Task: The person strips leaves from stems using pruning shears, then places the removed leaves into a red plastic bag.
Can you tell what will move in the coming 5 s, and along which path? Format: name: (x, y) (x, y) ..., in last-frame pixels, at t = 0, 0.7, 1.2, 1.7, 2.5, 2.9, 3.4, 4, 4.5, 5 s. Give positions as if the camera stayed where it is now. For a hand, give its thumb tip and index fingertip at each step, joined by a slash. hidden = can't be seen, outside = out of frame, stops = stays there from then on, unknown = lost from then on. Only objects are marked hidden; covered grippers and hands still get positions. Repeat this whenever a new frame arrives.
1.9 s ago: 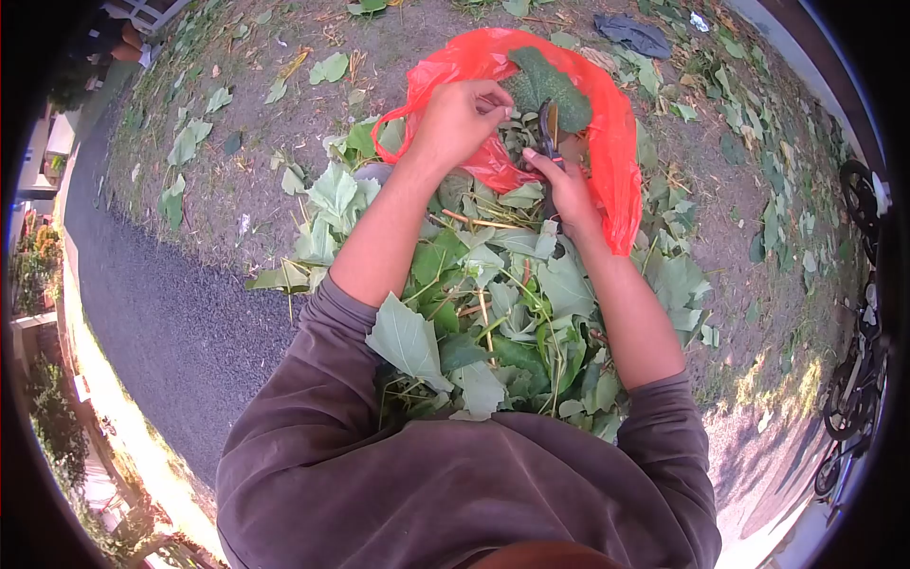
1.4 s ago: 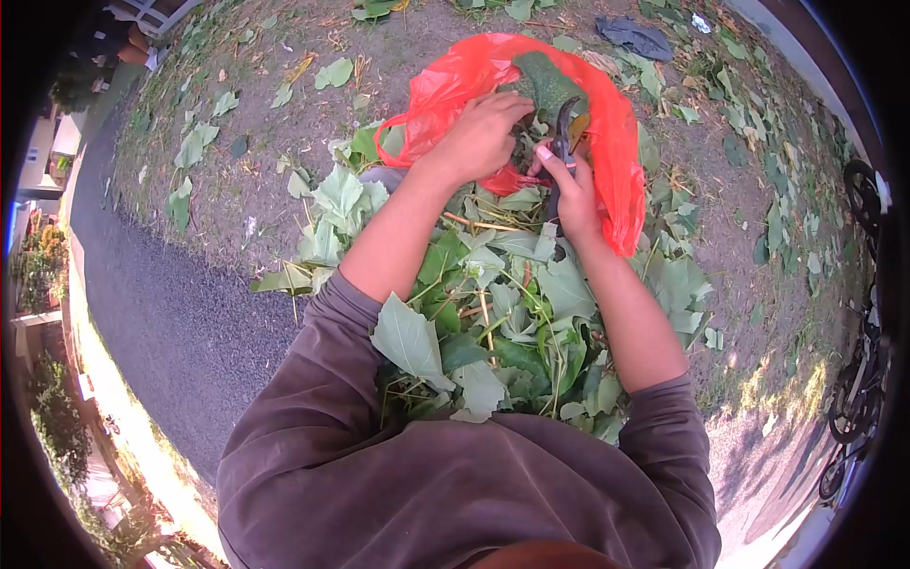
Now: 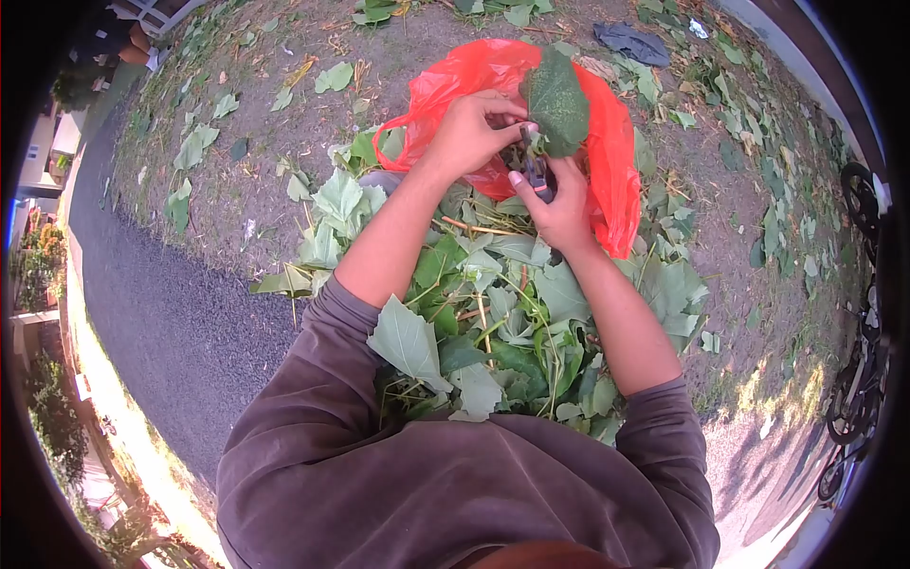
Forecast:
black pruning shears: (535, 165) (543, 163) (554, 153) (557, 157) (548, 161) (554, 162) (544, 163) (553, 163) (556, 166) (547, 168)
large dark green speckled leaf: (556, 102) (492, 41) (503, 48) (535, 83) (534, 80) (539, 82) (529, 80) (539, 84) (543, 88) (538, 93)
left hand: (525, 129)/(524, 117) (472, 78)/(476, 70) (481, 84)/(492, 78) (509, 109)/(514, 101) (506, 104)/(513, 97) (507, 107)/(516, 102) (505, 103)/(513, 97) (512, 107)/(518, 102) (517, 115)/(524, 109) (515, 115)/(525, 112)
right hand: (518, 175)/(534, 157) (519, 171)/(536, 146) (531, 159)/(533, 149) (537, 156)/(534, 164) (526, 162)/(528, 156) (527, 163)/(535, 174) (520, 167)/(525, 167) (529, 160)/(529, 160) (528, 161)/(532, 171) (522, 164)/(525, 166)

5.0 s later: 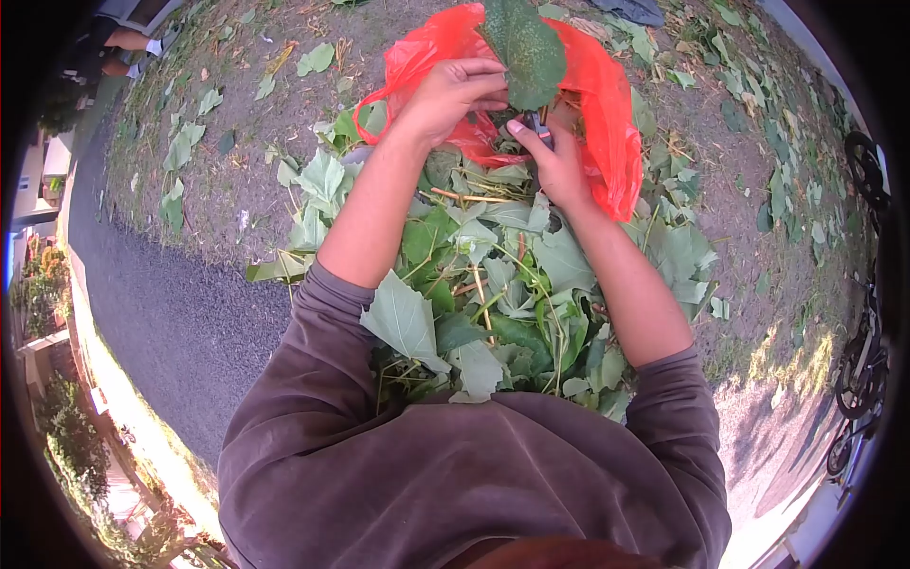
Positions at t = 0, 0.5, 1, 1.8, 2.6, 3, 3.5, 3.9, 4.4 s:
large dark green speckled leaf: (523, 51) (524, 49) (503, 35) (506, 51) (485, 36) (490, 44) stops
left hand: (500, 76)/(510, 73) (504, 77)/(512, 76) (492, 62)/(496, 58) (492, 75)/(495, 71) (468, 51)/(478, 49) (485, 64)/(495, 65) (484, 64)/(492, 65) (489, 69)/(496, 64) (482, 61)/(492, 59)

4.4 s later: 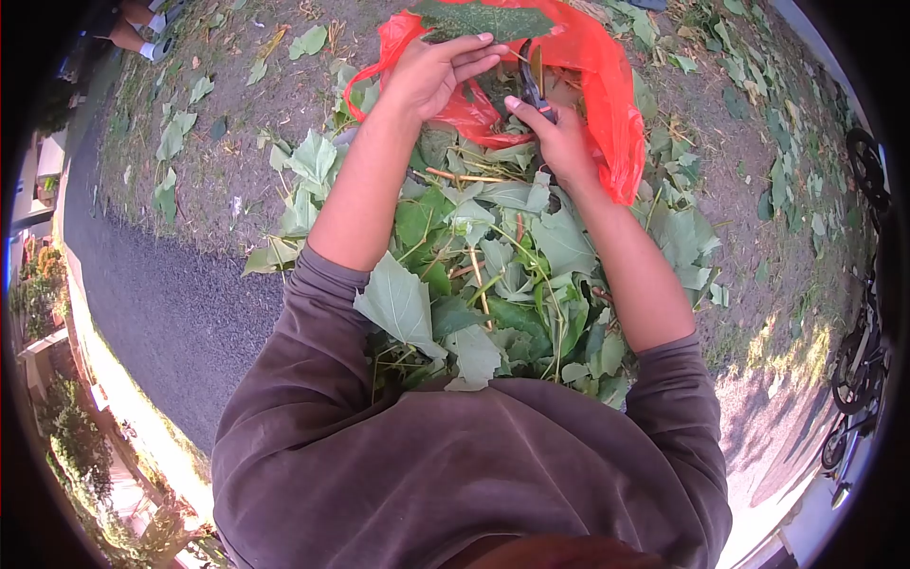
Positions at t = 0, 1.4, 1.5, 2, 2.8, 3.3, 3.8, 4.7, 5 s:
large dark green speckled leaf: (482, 21) (483, 27) (490, 33) (488, 27) (501, 29) (510, 38) (514, 43) (513, 36) (507, 35)
left hand: (479, 38)/(489, 36) (495, 47)/(488, 40) (502, 54)/(494, 43) (495, 45)/(489, 36) (502, 51)/(496, 41) (516, 64)/(506, 51) (513, 70)/(502, 51) (513, 62)/(501, 46) (495, 42)/(489, 25)

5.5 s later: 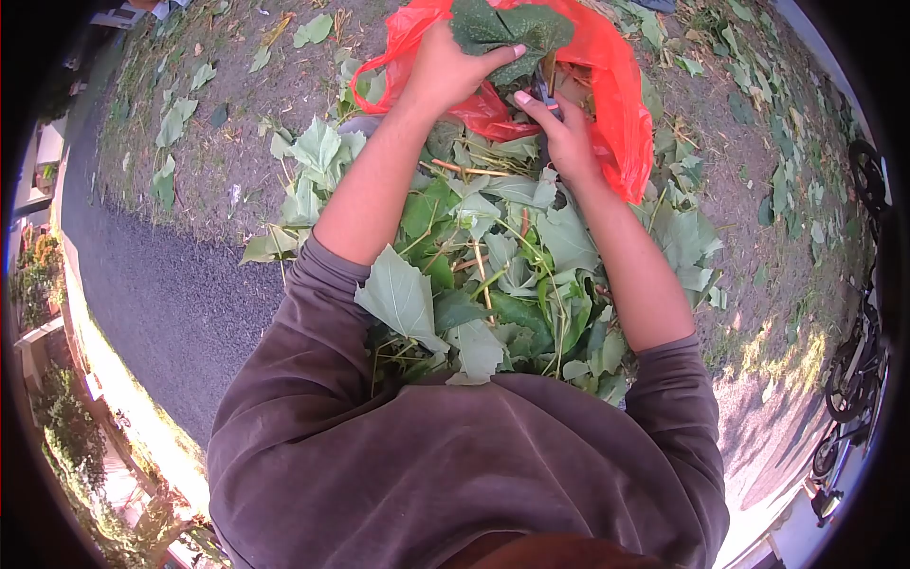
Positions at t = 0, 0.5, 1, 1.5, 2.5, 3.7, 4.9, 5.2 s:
large dark green speckled leaf: (512, 33) (517, 34) (512, 26) (519, 39) (514, 48) (506, 50) (508, 50) (503, 25)
left hand: (522, 55)/(508, 38) (538, 72)/(529, 44) (524, 49)/(509, 30) (528, 67)/(518, 46) (519, 51)/(506, 35) (515, 75)/(510, 56) (520, 75)/(511, 61) (506, 54)/(503, 46)
right hand: (522, 97)/(522, 102) (519, 101)/(527, 113) (513, 100)/(517, 107) (509, 110)/(525, 119) (517, 100)/(515, 100) (508, 107)/(517, 112) stops

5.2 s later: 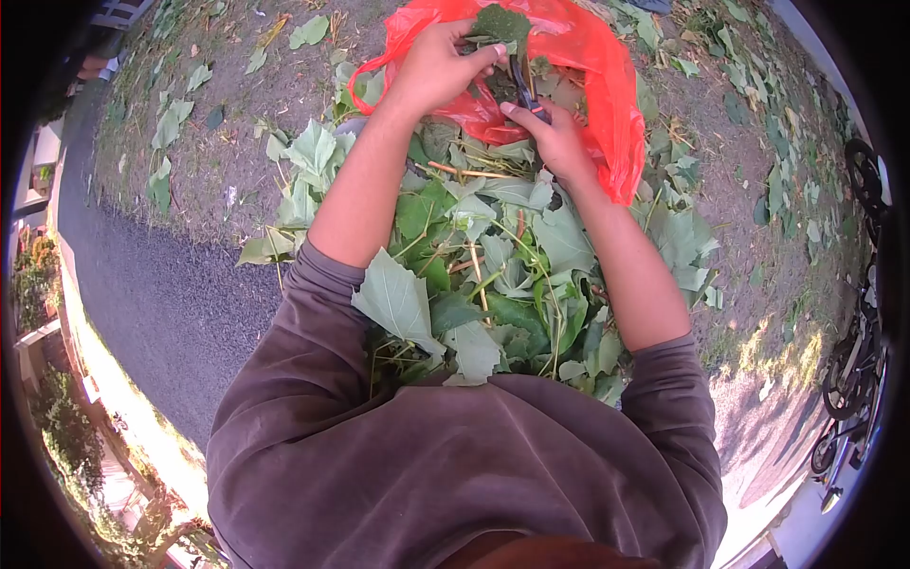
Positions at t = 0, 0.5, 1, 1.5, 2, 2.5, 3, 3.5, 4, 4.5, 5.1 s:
black pruning shears: (525, 94) (524, 98) (547, 96) (645, 66) (719, 113) (698, 160) (682, 240) (662, 235) (671, 246) (687, 235) (764, 273)
red plastic bag: (522, 68) (522, 68) (523, 70) (543, 69) (565, 68) stops
large dark green speckled leaf: (499, 27) (479, 28) (496, 59) hidden hidden hidden hidden hidden hidden hidden hidden
thick yellow-green stem: (465, 172) (465, 172) (465, 172) (465, 172) (465, 172) (465, 172) (465, 172) (468, 178) (492, 183) (493, 176) (539, 169)
thin brownish leafy stem: hidden hidden hidden hidden hidden hidden hidden hidden (586, 200) (621, 175) (643, 183)
left hand: (502, 56)/(500, 47) (441, 11)/(461, 5) (475, 56)/(488, 41) (474, 59)/(476, 12) (479, 77)/(467, 75) (500, 47)/(495, 23) (485, 157)/(493, 141) (467, 172)/(484, 160) (448, 169)/(492, 171) (424, 168)/(474, 158) (484, 160)/(511, 154)
right hand: (505, 107)/(509, 114) (498, 109)/(508, 111) (518, 99)/(527, 113) (626, 52)/(624, 51) (714, 89)/(710, 88) (687, 150)/(670, 136) (676, 241)/(655, 212) (647, 240)/(635, 211) (661, 253)/(645, 224) (683, 231)/(661, 221) (783, 310)/(738, 207)

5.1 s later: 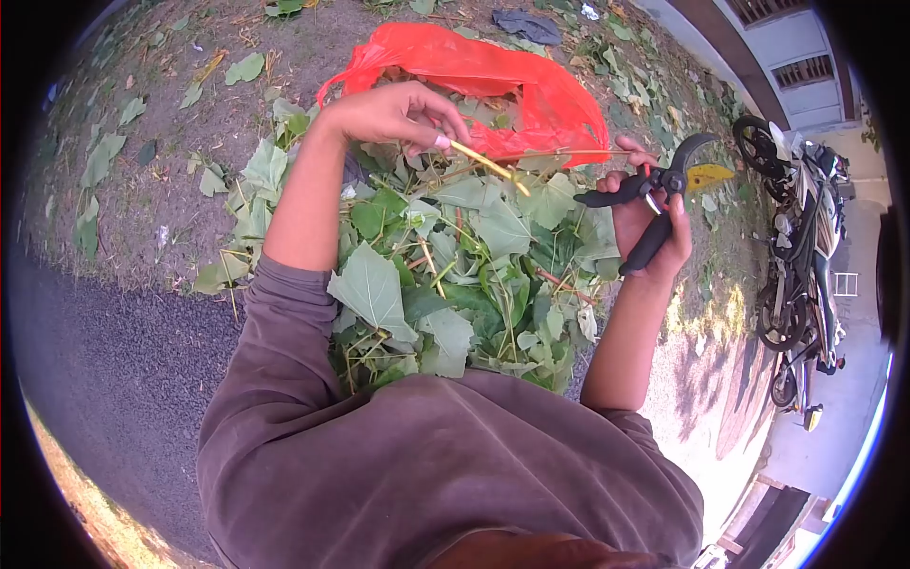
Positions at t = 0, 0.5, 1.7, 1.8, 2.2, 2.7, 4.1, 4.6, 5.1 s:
black pruning shears: (661, 188) (790, 187) (565, 127) (554, 132) (526, 166) (543, 183) (494, 138) (485, 148) (488, 143)
thick yellow-green stem: (483, 161) (476, 16) (324, 33) (315, 17) outside hidden (475, 98) (480, 116) (477, 116)
thin brownish leafy stem: (566, 152) (649, 113) (500, 87) (490, 87) (480, 103) (402, 71) (458, 110) (463, 126) (461, 127)
left hand: (442, 156)/(459, 153) (435, 41)/(440, 68) outside (222, 12)/outside outside outside (463, 112)/(458, 88) (471, 134)/(471, 117) (449, 126)/(459, 114)
right hand: (683, 202)/(632, 155) (827, 230)/(797, 143) (581, 109)/(542, 106) (565, 114)/(526, 112) (540, 147)/(495, 153) (564, 167)/(502, 164) (488, 133)/(469, 138) (469, 146)/(461, 151) (467, 146)/(466, 147)

